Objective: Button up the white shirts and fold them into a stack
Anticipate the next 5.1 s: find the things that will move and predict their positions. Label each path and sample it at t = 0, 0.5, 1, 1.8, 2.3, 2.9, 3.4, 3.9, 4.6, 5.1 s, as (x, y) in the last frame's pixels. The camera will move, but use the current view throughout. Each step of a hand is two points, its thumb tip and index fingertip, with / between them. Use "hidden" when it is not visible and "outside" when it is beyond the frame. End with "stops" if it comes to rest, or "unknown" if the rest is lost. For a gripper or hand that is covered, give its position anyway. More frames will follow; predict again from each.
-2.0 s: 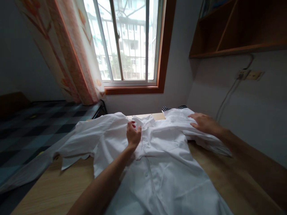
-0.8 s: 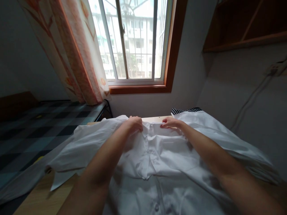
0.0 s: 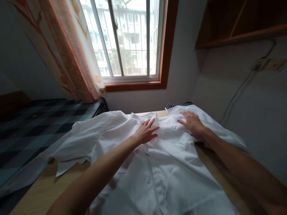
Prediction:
white long-sleeved button shirt: (149, 162) (151, 164) (155, 171) (151, 182) (148, 178) (149, 164) stops
left hand: (156, 134)/(158, 125) (148, 123)/(149, 118) (153, 129)/(154, 122) outside unknown
right hand: (178, 120)/(180, 113) (223, 128)/(220, 126) (218, 114)/(216, 115) outside/(156, 185) (166, 204)/(156, 179) (147, 130)/(148, 123) (147, 126)/(149, 123) (146, 125)/(147, 124) (148, 125)/(148, 124) (149, 124)/(149, 124)

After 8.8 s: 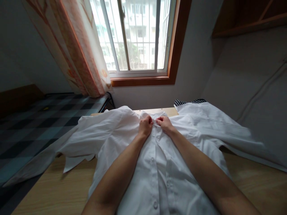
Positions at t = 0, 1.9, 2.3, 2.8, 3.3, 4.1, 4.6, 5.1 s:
white long-sleeved button shirt: (157, 164) (159, 173) stops
left hand: (151, 123)/(152, 123) (152, 135)/(152, 136) (153, 133)/(152, 135) (154, 133)/(154, 134) (155, 134)/(155, 135) stops

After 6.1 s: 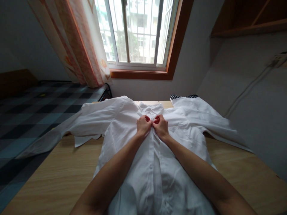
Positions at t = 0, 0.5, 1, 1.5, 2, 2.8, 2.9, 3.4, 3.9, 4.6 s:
white long-sleeved button shirt: (154, 150) (154, 150) (153, 150) (153, 148) (157, 145) (159, 150) (160, 150) (160, 148) stops
left hand: (150, 122)/(150, 121) (150, 122)/(149, 122) (147, 120)/(149, 116) (157, 124)/(151, 115) (151, 114)/(150, 111) (153, 132)/(154, 131) (154, 132)/(155, 132) (155, 131)/(157, 131) (157, 132)/(154, 129) (156, 131)/(153, 129)

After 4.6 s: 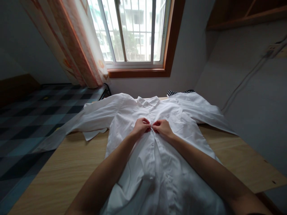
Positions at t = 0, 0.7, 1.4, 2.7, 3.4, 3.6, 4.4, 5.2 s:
white long-sleeved button shirt: (155, 140) (154, 140) (154, 140) (151, 135) (152, 129) (152, 129) (154, 134) (154, 133)
left hand: (152, 126)/(149, 123) (151, 126)/(148, 123) (150, 125)/(148, 125) (105, 103)/(101, 103) (110, 100)/(106, 96) (131, 132)/(129, 129) (130, 174)/(128, 179) (150, 130)/(152, 131)

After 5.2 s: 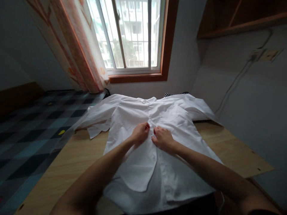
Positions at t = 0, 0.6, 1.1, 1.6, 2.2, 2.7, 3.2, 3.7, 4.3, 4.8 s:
left hand: (148, 128)/(150, 129) (143, 146)/(140, 146) unknown
right hand: (154, 136)/(154, 134) (153, 135)/(152, 133) (149, 141)/(149, 137) (154, 136)/(153, 134) (155, 134)/(155, 133) (155, 128)/(155, 130) (154, 130)/(154, 132) (154, 132)/(152, 131) (154, 132)/(154, 131) (154, 132)/(153, 133)

